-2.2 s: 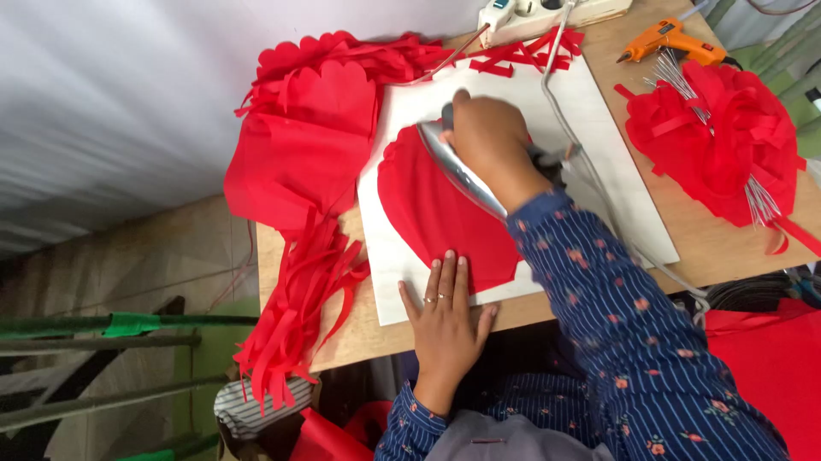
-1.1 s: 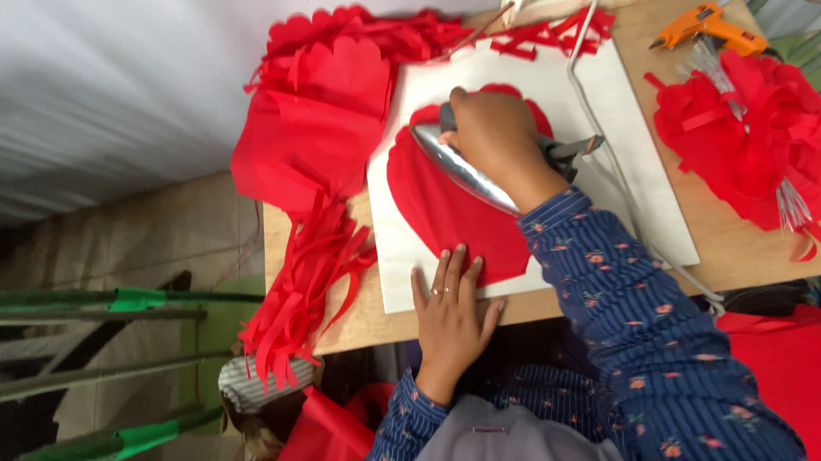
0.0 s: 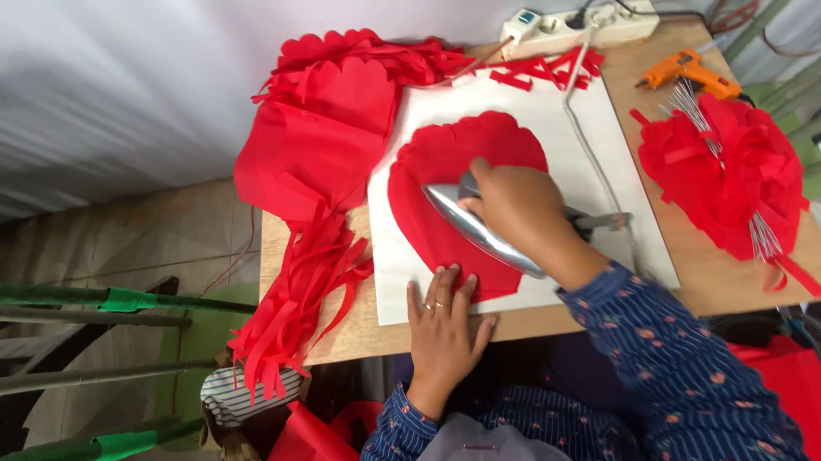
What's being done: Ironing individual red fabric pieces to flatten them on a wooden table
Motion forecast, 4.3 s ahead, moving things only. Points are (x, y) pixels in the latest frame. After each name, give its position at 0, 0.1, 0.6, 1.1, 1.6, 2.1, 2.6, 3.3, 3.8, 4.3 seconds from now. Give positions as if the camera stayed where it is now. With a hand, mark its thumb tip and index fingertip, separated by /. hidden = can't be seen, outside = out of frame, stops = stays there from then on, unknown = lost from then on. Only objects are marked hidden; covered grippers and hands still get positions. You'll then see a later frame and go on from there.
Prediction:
gray and silver clothes iron: (503, 224) (505, 212) (523, 163) (604, 141) (630, 136) (575, 194) (579, 211) (495, 191) (500, 205) (505, 204)
red scalloped fabric petal: (464, 205) (464, 205) (464, 205) (476, 205) (485, 196) (475, 202) (495, 133) (470, 188) stops
left hand: (492, 315)/(473, 279) (494, 314)/(473, 279) (494, 314)/(473, 278) (412, 180)/(388, 169) (424, 150)/(420, 149) (434, 147)/(432, 127) (447, 113)/(449, 79) (407, 146)/(413, 125) (416, 154)/(415, 131) (412, 151)/(416, 130)
right hand: (461, 205)/(485, 177) (464, 193)/(490, 167) (482, 137)/(513, 114) (580, 104)/(635, 85) (613, 100)/(674, 91) (548, 196)/(569, 160) (561, 225)/(556, 186) (470, 210)/(454, 177) (466, 226)/(482, 201) (460, 200)/(487, 189)

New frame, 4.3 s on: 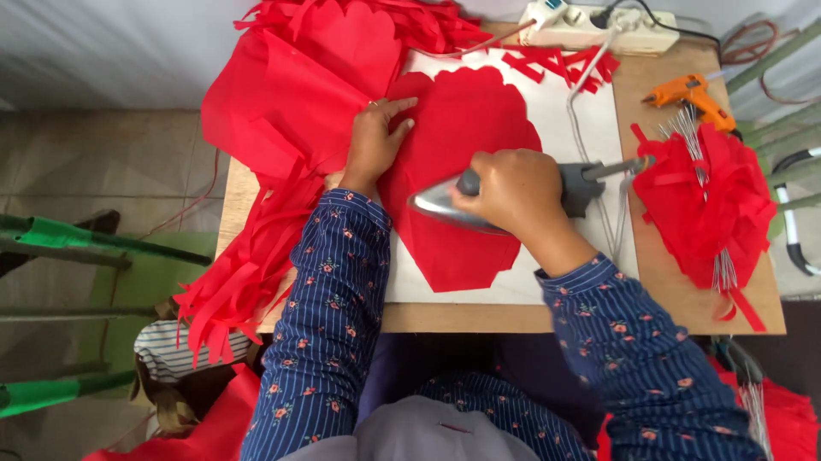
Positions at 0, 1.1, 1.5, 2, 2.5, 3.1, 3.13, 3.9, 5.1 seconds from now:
gray and silver clothes iron: (500, 199) (502, 204) (502, 203) (519, 234) (507, 150) (509, 179) (510, 185) (513, 216) (585, 243)
red scalloped fabric petal: (464, 174) (464, 174) (464, 174) (464, 174) (464, 174) (464, 174) (464, 174) (464, 174) (393, 148)
left hand: (409, 122)/(417, 100) (400, 112)/(413, 100) (398, 113)/(410, 99) (401, 115)/(413, 99) (393, 114)/(404, 92) (391, 109)/(401, 91) (393, 109)/(402, 92) (408, 115)/(411, 96) (358, 164)/(346, 96)
right hand: (455, 186)/(484, 180) (457, 197)/(488, 185) (456, 203)/(485, 189) (476, 236)/(509, 221) (453, 124)/(497, 113) (460, 168)/(499, 162) (461, 170)/(500, 163) (469, 198)/(505, 190) (565, 216)/(618, 227)

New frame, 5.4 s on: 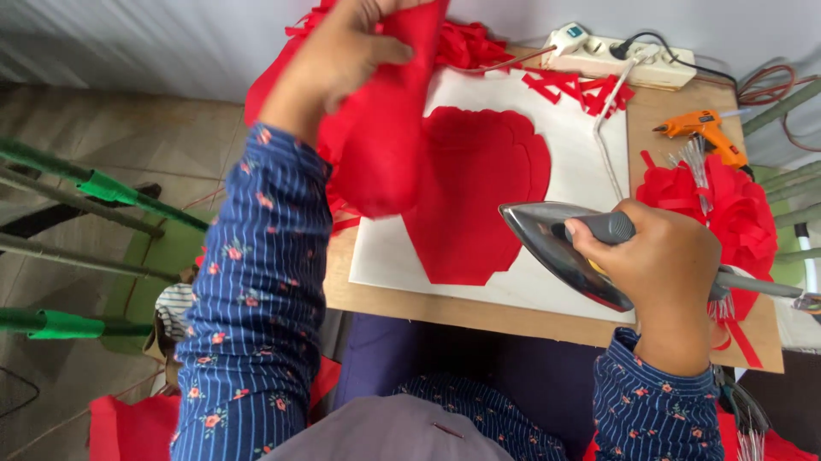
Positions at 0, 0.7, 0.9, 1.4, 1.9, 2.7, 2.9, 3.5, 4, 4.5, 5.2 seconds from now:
gray and silver clothes iron: (590, 251) (677, 235) (673, 234) (507, 200) (494, 187) (512, 197) (518, 179) (523, 184) (579, 183) (613, 180) (640, 195)
red scalloped fabric petal: (385, 113) (457, 180) (464, 202) (456, 203) (456, 203) (456, 203) (456, 203) (456, 203) (468, 202) (472, 203) (508, 184)
left hand: (408, 60)/(439, 2) (477, 253)/(509, 240) (510, 322)/(530, 293) (457, 302)/(460, 258) (455, 300)/(456, 255) (457, 301)/(459, 256) (457, 298)/(458, 254) (402, 196)/(379, 165) (399, 199)/(377, 174) (415, 189)/(390, 176) (476, 185)/(496, 163)
right hand: (576, 223)/(624, 240) (691, 198)/(731, 230) (683, 195)/(719, 223) (463, 177)/(504, 165) (451, 155)/(488, 150) (473, 164)/(518, 165) (482, 143)/(524, 140) (488, 146)/(527, 146) (547, 145)/(588, 146) (631, 159)/(655, 170) (680, 196)/(692, 210)

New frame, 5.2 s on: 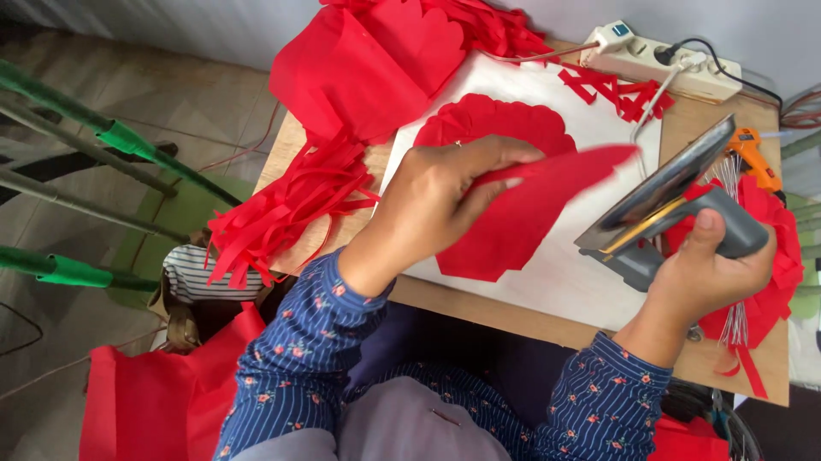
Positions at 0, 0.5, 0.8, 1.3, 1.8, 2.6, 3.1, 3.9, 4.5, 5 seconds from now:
gray and silver clothes iron: (670, 207) (667, 201) (664, 202) (662, 204) (637, 159) (685, 181) (540, 188) (526, 152) (519, 160) (517, 180)
red scalloped fabric petal: (539, 179) (361, 219) (309, 218) (314, 225) stops
red scalloped fabric petal: (490, 205) (490, 205) (490, 205) (490, 205) (484, 187) (502, 198) (483, 195) stops
left hand: (507, 177)/(532, 155) (287, 133)/(291, 110) (235, 153)/(238, 144) (283, 166)/(274, 132) (495, 269)/(491, 257) (517, 269)/(520, 257) (503, 330)/(505, 269) (481, 306)/(500, 263) (482, 298)/(502, 266) (483, 294)/(500, 263)
right hand: (713, 213)/(722, 229) (706, 206)/(721, 215) (704, 204)/(719, 213) (706, 200)/(722, 206) (649, 129)/(690, 149) (704, 150)/(749, 172) (502, 181)/(532, 160) (493, 133)/(529, 116) (480, 143)/(518, 124) (479, 161)/(516, 144)

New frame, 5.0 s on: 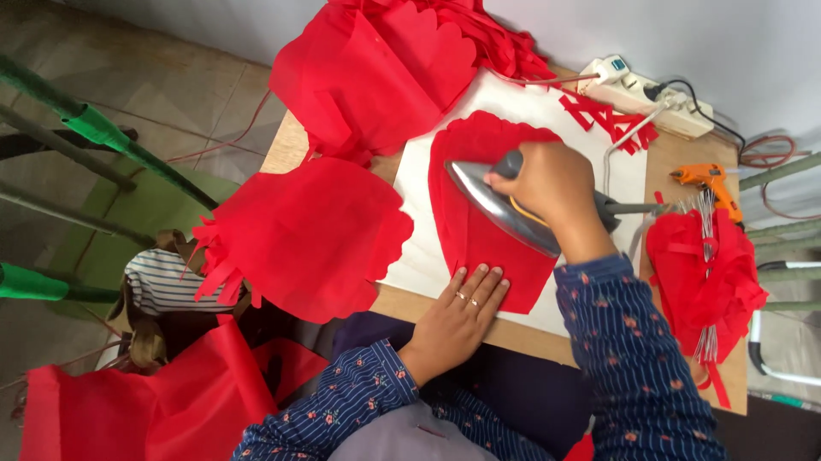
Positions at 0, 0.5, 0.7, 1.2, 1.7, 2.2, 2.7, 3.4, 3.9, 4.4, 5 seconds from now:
gray and silver clothes iron: (526, 202) (518, 200) (509, 189) (502, 197) (500, 215) (497, 234) (497, 243) (527, 270) (526, 187) (537, 194) (537, 180)
left hand: (489, 314)/(507, 283) (489, 316)/(508, 287) (490, 315)/(507, 288) (492, 316)/(504, 298) (499, 326)/(497, 324) (493, 353)/(483, 349) (414, 321)/(402, 326) (422, 309)/(406, 311) (481, 287)/(477, 255) (482, 289)/(474, 257) (491, 293)/(477, 244)
right hand: (490, 181)/(526, 167) (481, 182)/(517, 166) (470, 163)/(512, 151) (466, 169)/(504, 159) (459, 185)/(500, 176) (456, 208)/(494, 201) (460, 214)/(497, 211) (494, 248)/(533, 242) (494, 160)/(532, 149) (504, 173)/(542, 162) (496, 154)/(538, 138)

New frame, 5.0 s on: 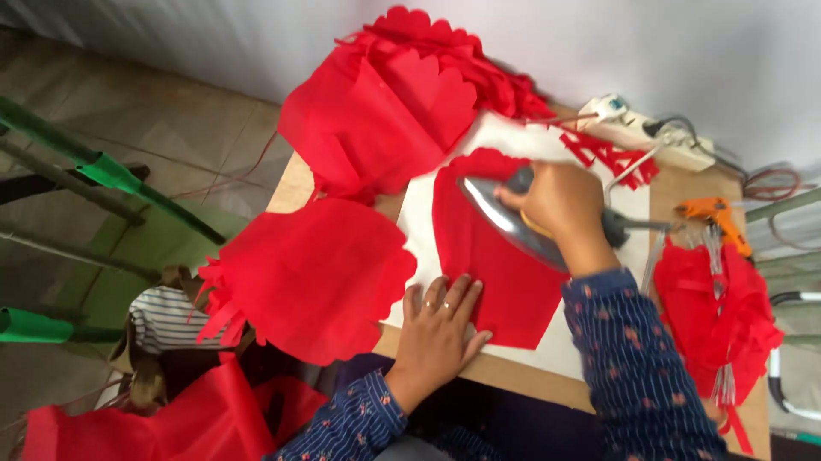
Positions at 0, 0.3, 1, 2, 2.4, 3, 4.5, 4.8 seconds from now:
gray and silver clothes iron: (536, 215) (535, 216) (533, 186) (588, 254) (576, 234) (587, 215) (564, 208) (619, 191)
left hand: (492, 331)/(477, 281) (492, 328)/(477, 280) (490, 327)/(476, 278) (465, 336)/(481, 298) (494, 350)/(490, 297) (503, 353)/(496, 289) (511, 373)/(514, 310) (475, 283)/(485, 254)
right hand: (495, 190)/(536, 174) (495, 193)/(539, 185) (495, 161)/(536, 154) (548, 230)/(583, 221) (543, 211)/(579, 203) (555, 188)/(599, 186) (526, 184)/(569, 177) (605, 150)/(638, 161)

